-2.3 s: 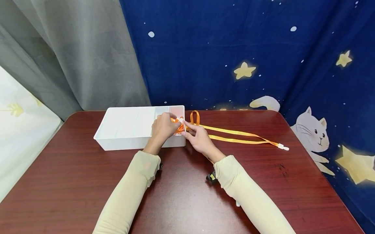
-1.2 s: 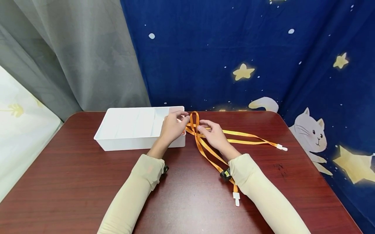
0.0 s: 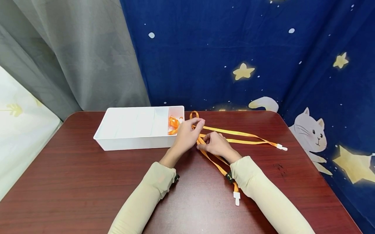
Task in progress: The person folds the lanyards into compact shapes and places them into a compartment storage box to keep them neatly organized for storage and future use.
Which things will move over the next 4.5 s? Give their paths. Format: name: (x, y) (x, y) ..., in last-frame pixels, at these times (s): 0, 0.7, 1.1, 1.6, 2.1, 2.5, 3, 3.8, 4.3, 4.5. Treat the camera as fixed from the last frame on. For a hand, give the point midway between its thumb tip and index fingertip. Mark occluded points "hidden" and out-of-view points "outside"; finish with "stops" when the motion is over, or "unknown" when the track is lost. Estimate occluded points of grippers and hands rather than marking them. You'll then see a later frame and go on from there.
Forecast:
orange lanyard with white clip: (204, 146) (205, 147) (205, 144) (212, 144) (214, 144) (216, 144) stops
left hand: (201, 121) (201, 122) (200, 122) (201, 123) (201, 125) (201, 125) (204, 125) (207, 127) (208, 131) (208, 131)
right hand: (197, 145) (200, 148) (203, 147) (206, 140) (207, 137) (209, 133) (209, 131) (209, 129) (210, 127) (210, 126)

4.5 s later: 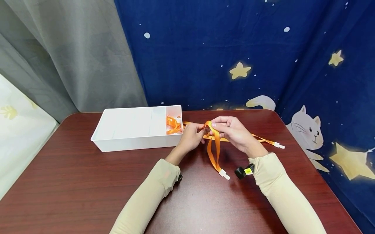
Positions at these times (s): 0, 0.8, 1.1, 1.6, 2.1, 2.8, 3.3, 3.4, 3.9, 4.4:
orange lanyard with white clip: (213, 141) (212, 132) (213, 128) (215, 126) (217, 123) (214, 123) (213, 124) (212, 124) (207, 124) (204, 121)
left hand: (205, 131) (207, 129) (208, 128) (210, 128) (208, 129) (216, 132) (213, 132) (212, 132) (207, 129) (200, 120)
right hand: (207, 125) (212, 111) (213, 108) (216, 103) (217, 100) (212, 101) (213, 100) (213, 100) (211, 104) (211, 109)

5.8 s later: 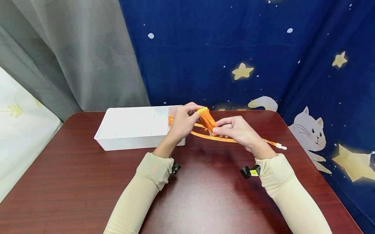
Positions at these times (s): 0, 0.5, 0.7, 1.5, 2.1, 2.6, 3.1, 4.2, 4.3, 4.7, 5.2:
orange lanyard with white clip: (207, 120) (210, 126) (211, 128) (212, 135) (209, 131) (207, 131) (208, 132) (217, 126) (217, 124) (218, 123) (218, 121)
left hand: (202, 110) (209, 117) (211, 119) (211, 125) (207, 120) (204, 119) (204, 121) (209, 124) (209, 123) (210, 125) (210, 128)
right hand: (210, 128) (208, 133) (208, 132) (207, 150) (202, 144) (201, 142) (202, 143) (208, 127) (208, 126) (210, 121) (210, 119)

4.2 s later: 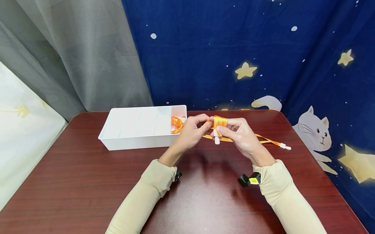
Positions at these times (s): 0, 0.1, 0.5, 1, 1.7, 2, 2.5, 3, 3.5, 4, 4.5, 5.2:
orange lanyard with white clip: (219, 125) (219, 124) (221, 123) (221, 121) (215, 124) (213, 124) (210, 124) (208, 122) (206, 119) (195, 112) (178, 105) (165, 111)
left hand: (211, 123) (212, 123) (212, 125) (213, 128) (209, 130) (214, 130) (212, 129) (207, 126) (207, 125) (195, 116) (178, 108) (163, 112)
right hand: (210, 127) (211, 125) (213, 121) (213, 119) (207, 127) (206, 129) (203, 132) (203, 129) (203, 128) (201, 122) (188, 121) (182, 123)

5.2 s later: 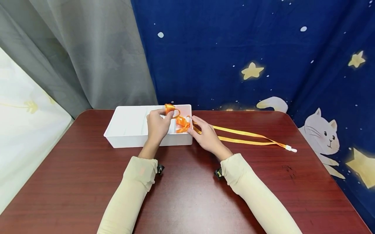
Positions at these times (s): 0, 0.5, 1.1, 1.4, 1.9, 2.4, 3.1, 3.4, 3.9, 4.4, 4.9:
orange lanyard with white clip: (171, 110) (168, 114) (168, 117) (168, 118) (170, 124) stops
left hand: (169, 111) (164, 116) (164, 122) (166, 124) (166, 118) (168, 119) (187, 118) (199, 122) (211, 123) (214, 126) (215, 127)
right hand: (187, 123) (186, 123) (186, 124) (186, 124) (185, 124) (186, 124) (199, 122) (218, 122) (231, 125) (234, 132) (230, 135)

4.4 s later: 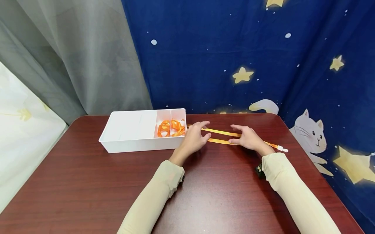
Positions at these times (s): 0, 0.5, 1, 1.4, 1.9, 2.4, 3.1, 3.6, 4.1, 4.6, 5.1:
left hand: (208, 128) (208, 129) (210, 130) (210, 132) (210, 132) (210, 133) (211, 137) (212, 137) (213, 134) (213, 132) (218, 127)
right hand: (227, 133) (224, 137) (223, 138) (223, 141) (223, 142) (222, 143) (220, 143) (216, 142) (212, 146) (211, 142) (215, 132)

